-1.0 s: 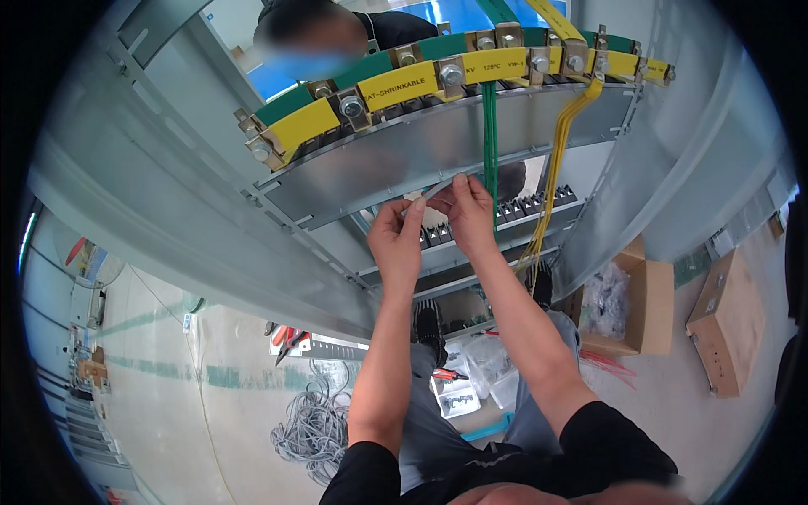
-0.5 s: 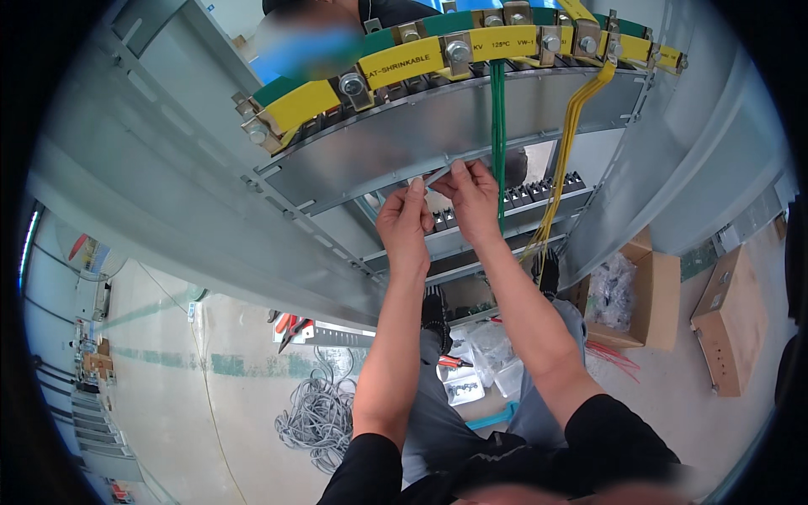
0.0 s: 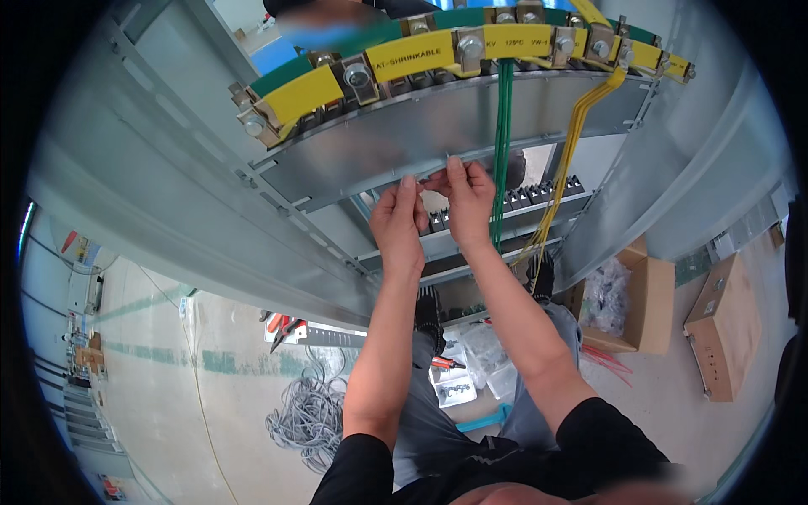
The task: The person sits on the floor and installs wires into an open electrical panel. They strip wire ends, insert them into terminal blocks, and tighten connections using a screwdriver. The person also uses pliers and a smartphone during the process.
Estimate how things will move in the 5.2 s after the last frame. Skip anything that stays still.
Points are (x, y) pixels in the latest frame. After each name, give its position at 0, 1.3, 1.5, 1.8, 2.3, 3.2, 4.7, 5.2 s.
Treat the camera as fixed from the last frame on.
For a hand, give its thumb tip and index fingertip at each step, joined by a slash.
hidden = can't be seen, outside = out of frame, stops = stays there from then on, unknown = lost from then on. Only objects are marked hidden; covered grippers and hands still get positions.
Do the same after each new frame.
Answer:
thin gray edge strip: (431, 172) (423, 174) (418, 178) (412, 179) (406, 182) (395, 180) (415, 162) (415, 162)
left hand: (408, 179)/(418, 192) (406, 175)/(420, 188) (403, 177)/(417, 187) (393, 181)/(413, 191) (382, 190)/(400, 199) (371, 195)/(389, 203) (473, 261)/(473, 268) (560, 477)/(577, 471)
right hand: (451, 162)/(442, 164) (438, 164)/(434, 169) (435, 169)/(428, 169) (428, 172)/(425, 171) (426, 169)/(422, 167) (418, 173)/(412, 172) (587, 339)/(592, 326) (571, 484)/(574, 480)

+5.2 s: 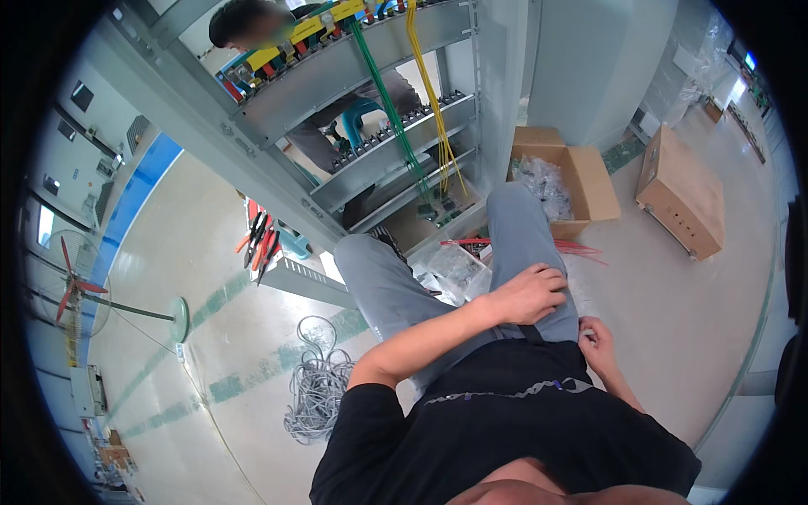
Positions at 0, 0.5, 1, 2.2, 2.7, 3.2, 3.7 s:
black smartphone: hidden hidden hidden (558, 233) (446, 241) (461, 208) (477, 194)
left hand: (550, 309)/(562, 296) (502, 303)/(526, 273) (511, 303)/(523, 270) (505, 215)/(509, 214) (437, 184)/(432, 201) (442, 160)/(445, 158) (475, 217)/(467, 193)
right hand: (578, 337)/(578, 331) (555, 322)/(551, 301) (553, 306)/(553, 303) (589, 243)/(586, 235) (459, 217)/(427, 236) (480, 190)/(443, 201) (495, 183)/(465, 186)

